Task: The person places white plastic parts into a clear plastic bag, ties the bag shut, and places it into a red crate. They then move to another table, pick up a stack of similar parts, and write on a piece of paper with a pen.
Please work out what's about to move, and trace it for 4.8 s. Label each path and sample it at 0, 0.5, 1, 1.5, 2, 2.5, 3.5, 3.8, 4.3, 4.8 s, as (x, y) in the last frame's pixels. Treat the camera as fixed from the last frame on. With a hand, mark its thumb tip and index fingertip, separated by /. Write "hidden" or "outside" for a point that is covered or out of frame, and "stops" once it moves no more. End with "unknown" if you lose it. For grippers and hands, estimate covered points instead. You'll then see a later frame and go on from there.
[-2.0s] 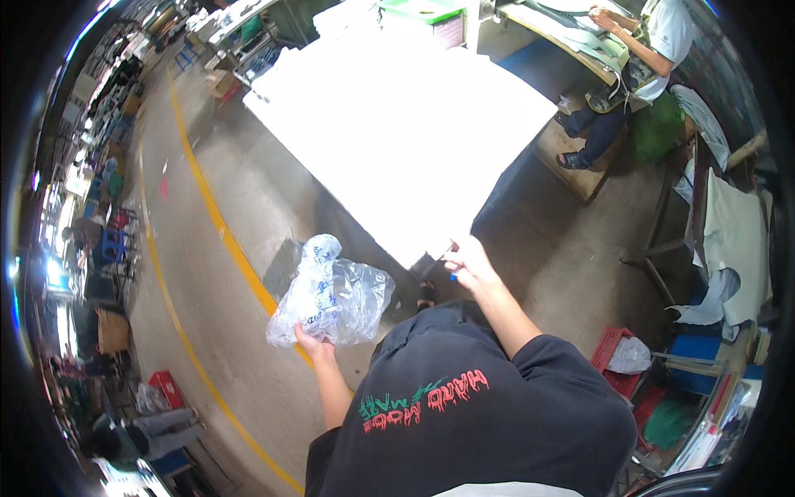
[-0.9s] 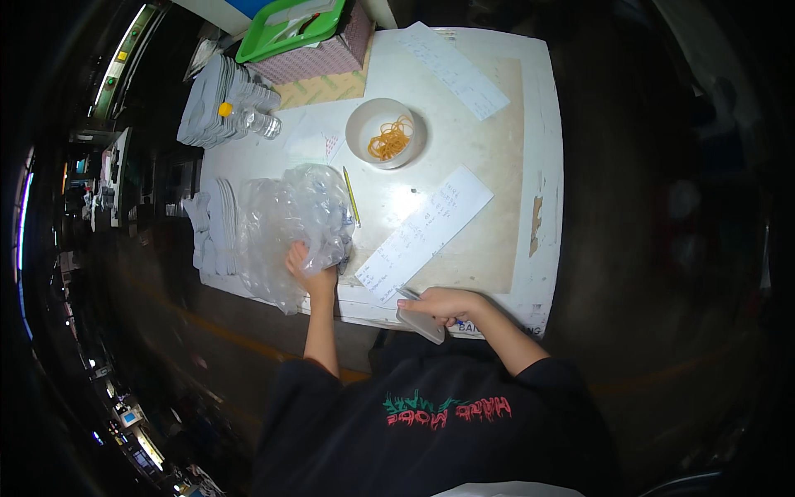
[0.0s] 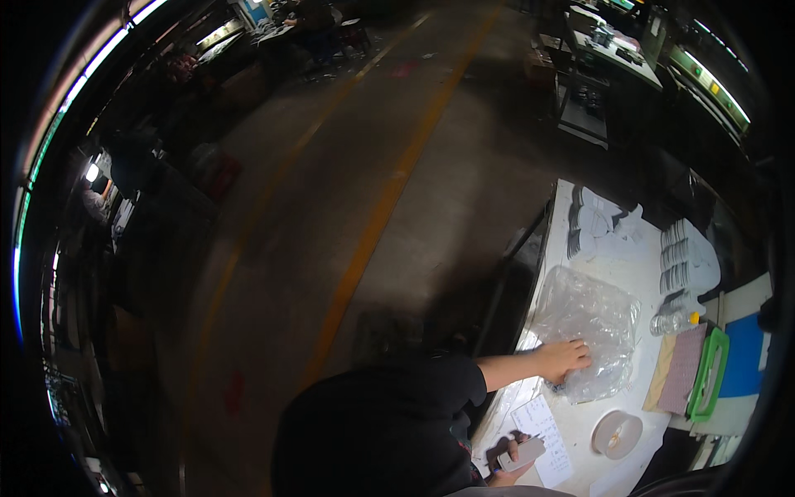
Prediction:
clear plastic bag: (586, 333) (576, 348) (572, 353) (591, 349) (593, 350) (589, 343) (579, 362) stops
stack of grey-white card tags: (522, 454) (512, 459) (502, 464) (508, 463) (514, 466) (514, 458) (506, 381) (511, 369) (500, 357) (505, 364)
pen with blue end: hidden hidden hidden (535, 463) (540, 467) (540, 459) (526, 374) (521, 367) stops
left hand: (563, 375)/(584, 364) (548, 394)/(576, 382) (540, 388)/(568, 384) (549, 382)/(574, 383) (555, 381)/(573, 387) (548, 389)/(588, 386) (458, 349)/(461, 348) (467, 348)/(469, 346) (488, 340)/(489, 338) (505, 305)/(512, 305)
right hand: (540, 439)/(523, 438) (563, 391)/(545, 385) (530, 453)/(515, 441) (535, 467)/(520, 445) (538, 472)/(527, 454) (539, 465)/(524, 448) (529, 365)/(517, 376) (521, 370)/(520, 369) (504, 361)/(515, 354) (516, 366)/(510, 364)

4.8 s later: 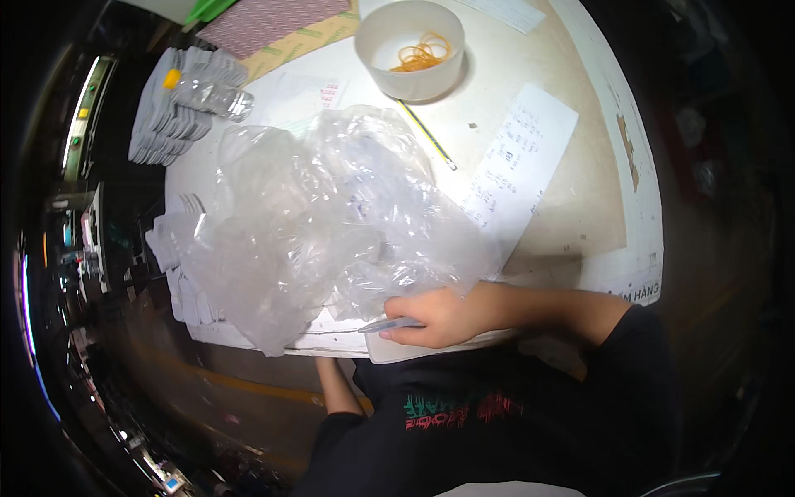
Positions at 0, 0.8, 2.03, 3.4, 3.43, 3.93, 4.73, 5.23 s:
clear plastic bag: (329, 224) (296, 144) (269, 161) stops
stack of grey-white card tags: (400, 347) (369, 337) (422, 282) (428, 276) stops
pen with blue end: (395, 324) (371, 303) (404, 292) (414, 298) stops
left hand: (349, 312)/(347, 298) (283, 209)/(268, 167) (167, 106)/(159, 111) (157, 117)/(160, 111) (158, 117)/(160, 110) (160, 113)/(155, 106) (166, 116)/(166, 111) (166, 110)/(161, 110)
right hand: (392, 338)/(400, 324) (368, 323)/(365, 329) (411, 236)/(410, 271) (423, 245)/(411, 254) (423, 247)/(412, 255) (429, 255)/(410, 258) stops

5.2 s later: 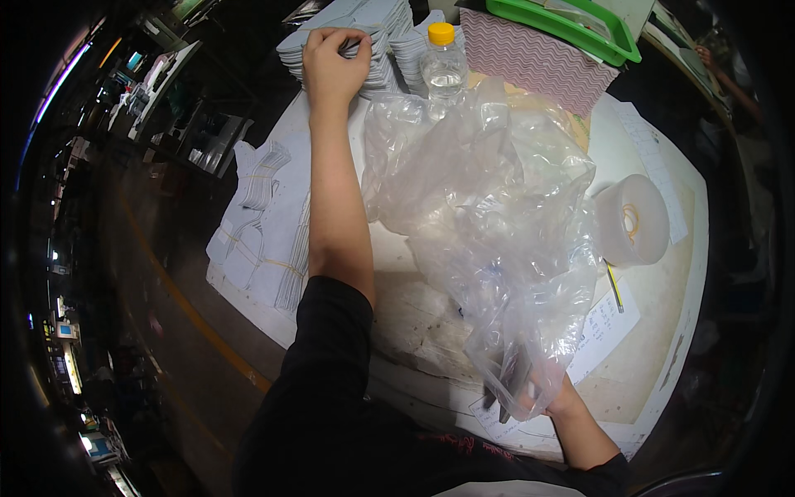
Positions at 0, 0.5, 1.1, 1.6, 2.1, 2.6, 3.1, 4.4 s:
left hand: (365, 41)/(360, 36) (363, 38)/(364, 36) (362, 49)/(367, 37) (368, 50)/(369, 38) (360, 45)/(368, 36) (364, 52)/(366, 43) (367, 48)/(367, 42) (361, 50)/(378, 47)

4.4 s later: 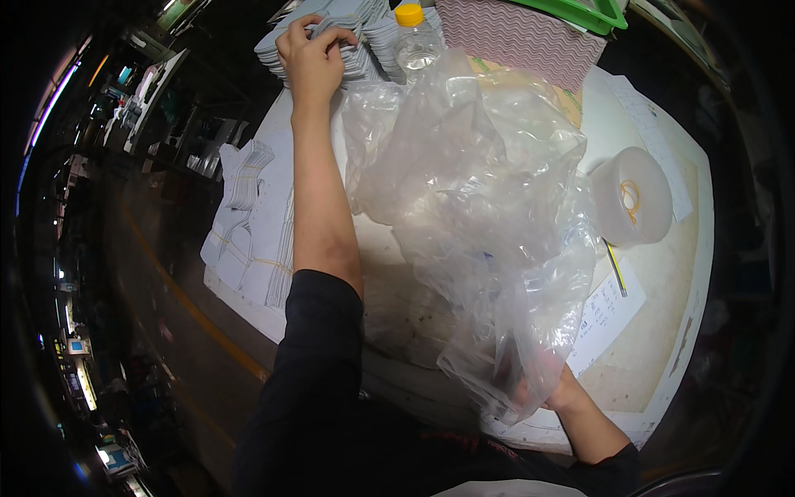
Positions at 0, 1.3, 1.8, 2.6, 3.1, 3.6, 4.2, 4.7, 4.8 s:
clear plastic bag: (476, 209) (476, 209) (476, 209) (476, 209) (476, 209) (447, 198) (411, 150) (467, 283) (467, 283)
stack of grey-white card tags: (509, 378) (509, 379) (517, 379) (560, 403) (592, 334) (637, 302) (578, 347) (597, 334) (596, 340)
pen with blue end: hidden hidden (519, 400) (574, 363) (586, 349) (661, 308) (587, 326) (629, 299) (634, 306)
paper strip with handwritten notes: (590, 331) (590, 331) (590, 331) (561, 333) (533, 339) (550, 332) stops
yellow striped pencil: (616, 268) (616, 268) (616, 268) (616, 268) (616, 268) (616, 268) (616, 268) (613, 283) (629, 293)
left hand: (337, 42)/(354, 37) (342, 29)/(336, 24) (584, 110)/(589, 98) (526, 361)/(552, 329) (530, 349)/(533, 300) (508, 259)/(520, 249) (432, 179)/(459, 172) (569, 339)/(601, 256) (583, 376)/(622, 294)
right hand: (526, 365)/(508, 369) (523, 368)/(507, 370) (536, 360)/(510, 365) (569, 389)/(547, 373) (623, 318)/(596, 310) (653, 292)/(641, 282) (578, 328)/(576, 315) (623, 311)/(605, 311) (629, 318)/(605, 315)

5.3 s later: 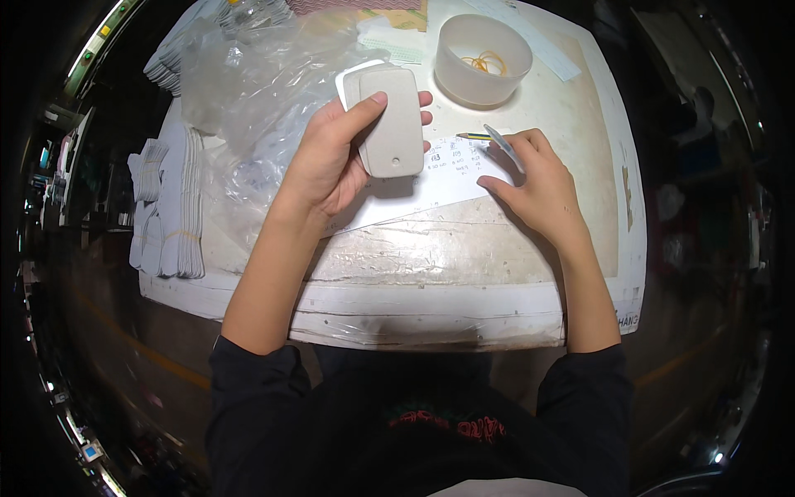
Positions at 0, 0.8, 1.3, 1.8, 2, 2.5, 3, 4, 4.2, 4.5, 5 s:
stack of grey-white card tags: (386, 121) (418, 150) (320, 90) (323, 90) (313, 86) (468, 211) (468, 286) stops
single white card tag: hidden (490, 161) (473, 184) (474, 197) (474, 197) (474, 197) (485, 224) (470, 221) stops
pen with blue end: (504, 148) (543, 145) (485, 187) (519, 138) (507, 147) (537, 158) (512, 188) (514, 219) (515, 218) (518, 214) (519, 210)
left hand: (385, 93)/(408, 88) (425, 132)/(437, 123) (326, 71)/(335, 57) (326, 69)/(335, 56) (320, 65)/(326, 42) (442, 223)/(466, 163) (448, 290)/(474, 243) (459, 280)/(474, 247) stops
right hand: (491, 173)/(503, 146) (521, 149)/(513, 136) (472, 201)/(476, 178) (515, 149)/(509, 137) (511, 160)/(498, 143) (575, 152)/(522, 129) (488, 156)/(475, 168) (464, 182)/(476, 203) (466, 181)/(477, 201) (470, 177)/(480, 199) (474, 174)/(482, 198)

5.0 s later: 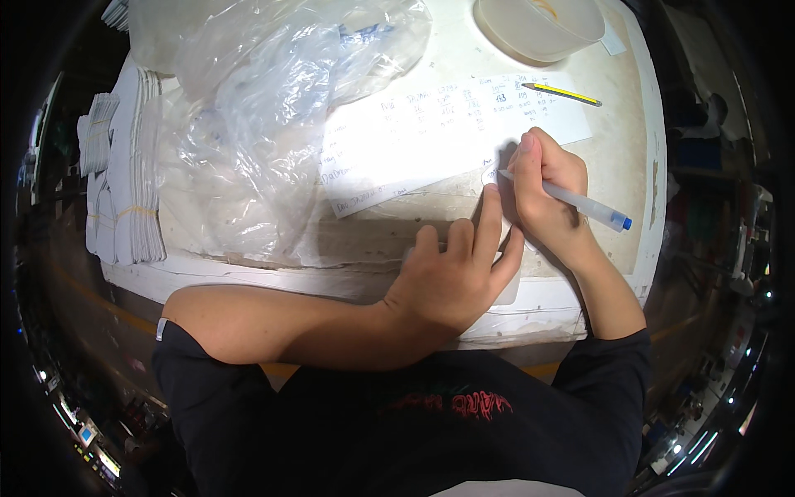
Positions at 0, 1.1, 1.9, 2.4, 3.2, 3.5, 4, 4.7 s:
single white card tag: (503, 196) (507, 194) (500, 196) (499, 195) (498, 194) (496, 194) (492, 183) (490, 185)
left hand: (480, 264)/(506, 227) (474, 264)/(501, 227) (467, 276)/(500, 228) (467, 283)/(501, 227) (465, 284)/(505, 225) (463, 281)/(504, 222) (459, 268)/(496, 215) (460, 271)/(495, 221)
right hand: (517, 141)/(521, 173) (532, 132)/(530, 162) (509, 151)/(513, 180) (515, 148)/(516, 177) (521, 140)/(522, 171) (524, 136)/(521, 167) (524, 146)/(520, 178) (511, 148)/(511, 177)

